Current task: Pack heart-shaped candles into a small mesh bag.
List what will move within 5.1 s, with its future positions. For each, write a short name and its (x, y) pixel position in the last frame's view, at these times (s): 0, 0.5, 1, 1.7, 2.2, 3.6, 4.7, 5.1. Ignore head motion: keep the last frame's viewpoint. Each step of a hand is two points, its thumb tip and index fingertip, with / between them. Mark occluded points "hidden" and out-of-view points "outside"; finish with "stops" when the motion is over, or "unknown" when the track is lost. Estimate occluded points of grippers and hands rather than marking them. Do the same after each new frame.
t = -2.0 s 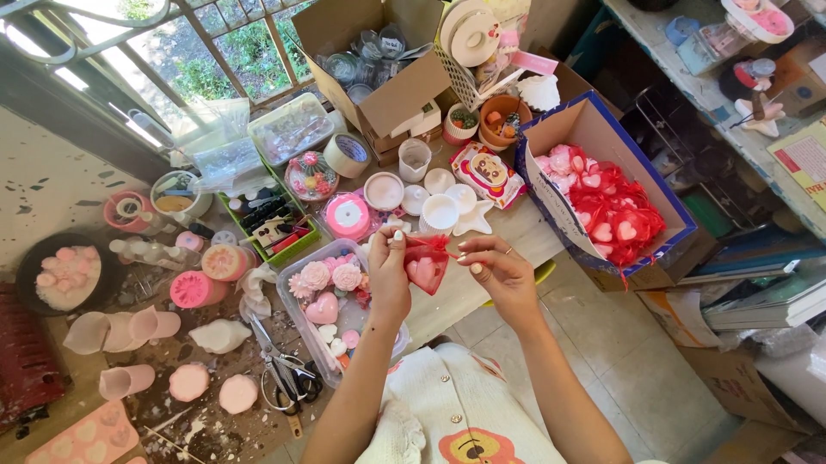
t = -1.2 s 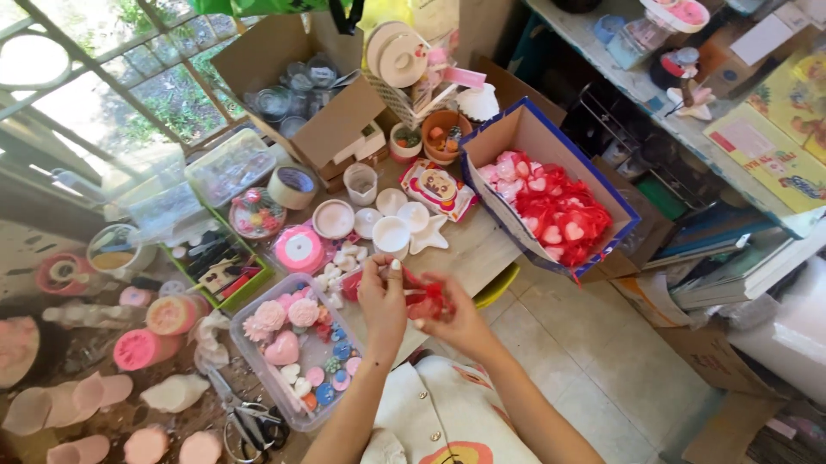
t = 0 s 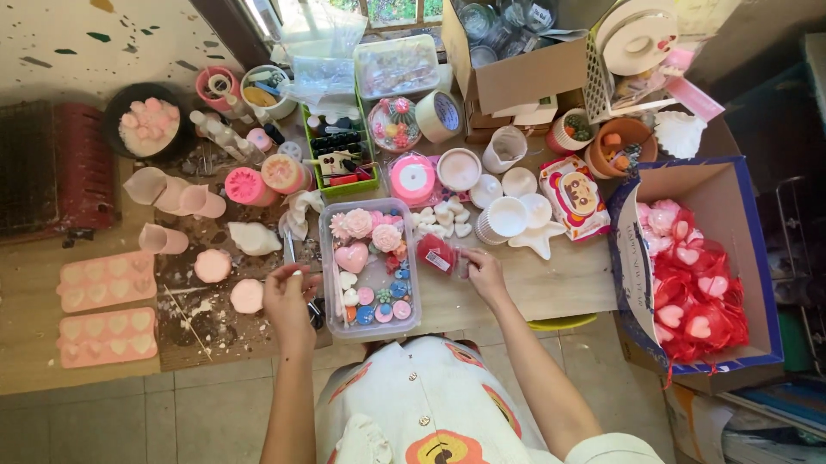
red mesh drawstring bag: hidden hidden hidden (395, 255) (290, 265) (344, 252) (419, 247) (420, 247)
white heart candle: (350, 298) (350, 298) (350, 298) (346, 301) (343, 304) (383, 272) (471, 272) (479, 268)
left hand: (296, 274)/(294, 268) (316, 275)/(318, 268) (440, 281)/(448, 245) (401, 267)/(399, 262) (294, 264)/(303, 268) (353, 262)/(355, 252) (438, 263)/(435, 256) (436, 259)/(432, 251)
right hand: (471, 263)/(461, 251) (462, 254)/(467, 254) (460, 258)/(461, 250) (430, 249)/(423, 248) (348, 309)/(355, 295) (392, 280)/(411, 264) (476, 277)/(494, 267) (490, 272)/(505, 265)

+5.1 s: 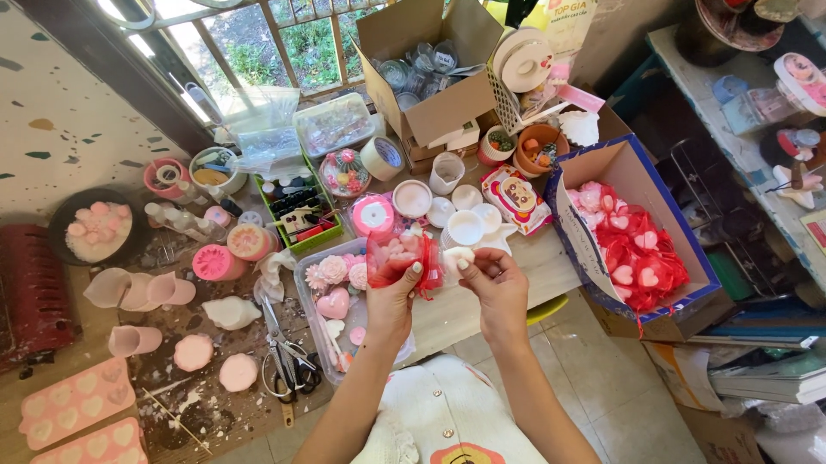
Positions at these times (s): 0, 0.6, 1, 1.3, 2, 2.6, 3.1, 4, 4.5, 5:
red mesh drawstring bag: (401, 259) (411, 260) (416, 259) (424, 263) (462, 280) (476, 273) (496, 299) (486, 290) (482, 266) (481, 272)
white heart candle: (457, 259) (457, 259) (452, 260) (442, 264) (448, 286) (459, 278) (478, 300) (490, 295) (472, 266) (474, 281)
left hand: (418, 265)/(412, 260) (431, 270)/(425, 263) (436, 270)/(434, 261) (447, 274)/(444, 261) (470, 302)/(474, 272) (467, 289)/(469, 266) (487, 318)/(488, 302) (466, 281)/(480, 272) (463, 273)/(465, 258) (490, 287)/(473, 259)
right hand: (466, 261)/(476, 253) (454, 265)/(467, 254) (451, 270)/(462, 259) (448, 268)/(456, 254) (467, 276)/(470, 258) (517, 265)/(503, 252) (516, 300)/(511, 291) (509, 302)/(501, 285) (516, 272)/(504, 269) (508, 256)/(502, 246)

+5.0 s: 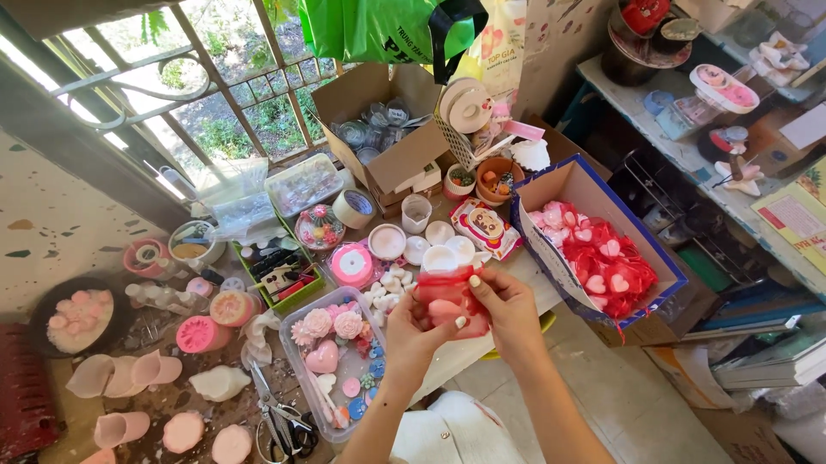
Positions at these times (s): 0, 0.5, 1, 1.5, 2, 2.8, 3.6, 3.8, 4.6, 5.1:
red mesh drawstring bag: (450, 302) (442, 312) (422, 310) (431, 319) (432, 319) (432, 301) (439, 312) (449, 320) (442, 296) (436, 298)
white heart candle: (445, 311) (431, 322) (415, 312) (426, 316) hidden hidden (436, 325) (447, 329) (439, 303) (435, 307)
left hand: (460, 314)/(441, 289) (407, 291)/(429, 297) (378, 294)/(396, 286) (407, 290)/(409, 298) (416, 303)/(415, 301) (443, 302)/(435, 282) (431, 305)/(434, 273) (444, 304)/(449, 285) (432, 288)/(437, 287) (430, 288)/(435, 288)
right hand: (474, 283)/(468, 274) (474, 281)/(469, 277) (494, 280)/(489, 272) (447, 283)/(445, 269) (420, 295)/(416, 286) (442, 281)/(442, 278) (454, 309)/(451, 304) (461, 298)/(458, 294) (452, 297)/(447, 277) (450, 294)/(444, 281)

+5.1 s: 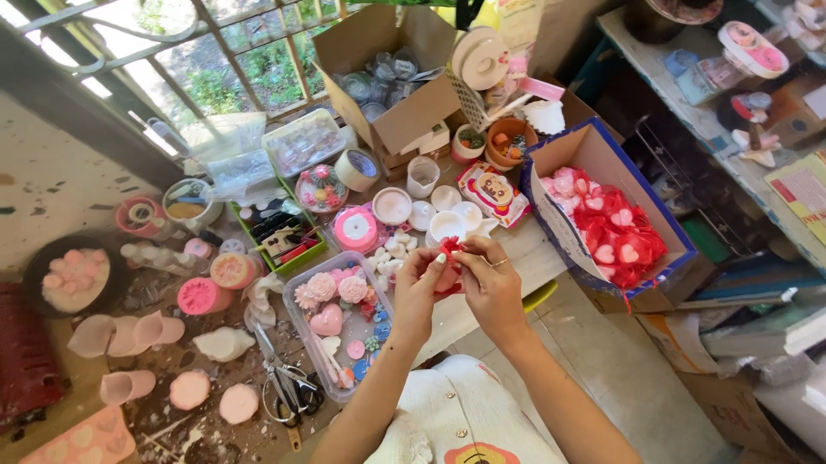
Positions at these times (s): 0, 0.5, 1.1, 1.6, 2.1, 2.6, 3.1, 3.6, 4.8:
red mesh drawstring bag: (447, 268) (366, 298) (257, 390) (269, 377) (355, 325) (511, 269) (631, 210) hidden hidden
white heart candle: (445, 277) (363, 329) (256, 397) (262, 388) hidden hidden hidden hidden hidden
left hand: (440, 257)/(444, 257) (350, 283)/(355, 281) (225, 384)/(229, 378) (216, 379)/(226, 372) (292, 314)/(298, 313) (438, 277)/(433, 268) (303, 308)/(300, 304) (257, 368)/(252, 364) (343, 326)/(335, 317)
right hand: (462, 264)/(456, 251) (371, 301)/(360, 296) (266, 384)/(252, 384) (308, 362)/(302, 360) (408, 336)/(410, 333) (516, 275)/(518, 256) (614, 209)/(632, 195) (441, 265)/(434, 262) (456, 246)/(457, 245)

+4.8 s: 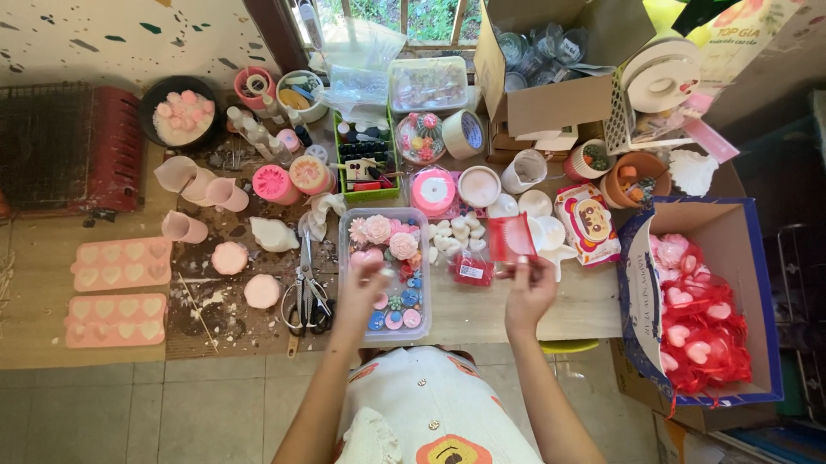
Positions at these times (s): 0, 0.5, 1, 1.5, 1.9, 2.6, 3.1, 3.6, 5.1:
red mesh drawstring bag: (512, 240) (441, 240) (380, 252) (321, 242) (294, 258) (352, 239) (433, 235) (472, 233) (516, 237)
white heart candle: (336, 308) (336, 308) (336, 308) (336, 308) (352, 291) (393, 246) (479, 258) (533, 241) (527, 269)
left hand: (386, 276)/(382, 264) (401, 244)/(403, 248) (376, 247)/(371, 240) (332, 244)/(330, 239) (299, 260)/(301, 254) (356, 243)/(353, 235) (446, 244)/(448, 242) (490, 250)/(493, 234) (491, 208)/(495, 209)
right hand: (531, 260)/(533, 259) (461, 243)/(459, 241) (407, 228)/(405, 228) (378, 233)/(371, 237) (372, 299)/(365, 275) (428, 257)/(426, 245) (501, 263)/(499, 253) (512, 246)/(530, 236) (545, 220)/(544, 218)

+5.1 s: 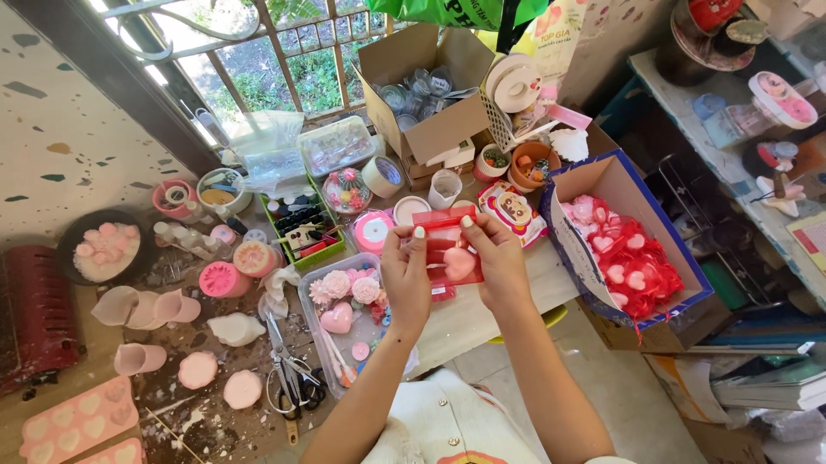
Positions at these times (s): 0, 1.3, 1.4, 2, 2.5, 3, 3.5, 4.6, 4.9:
red mesh drawstring bag: (448, 246) (427, 254) (424, 255) (416, 254) (419, 274) (420, 258) (435, 268) (443, 275) (444, 278)
white heart candle: (458, 263) (426, 272) (426, 273) (414, 263) (423, 280) (418, 264) (438, 271) (445, 283) (447, 283)
left hand: (417, 231)/(423, 230) (394, 229)/(401, 232) (389, 229)/(397, 235) (368, 234)/(374, 236) (383, 252)/(390, 257) (399, 243)/(407, 244) (456, 276)/(443, 241) (438, 255)/(443, 236) (433, 250)/(437, 250)
right hand: (465, 225)/(464, 224) (464, 242)/(460, 241) (464, 240)/(460, 240) (484, 241)/(482, 241) (444, 259)/(451, 262) (436, 255)/(436, 248) (447, 248)/(443, 241) (449, 255)/(444, 249) (448, 257)/(454, 250)

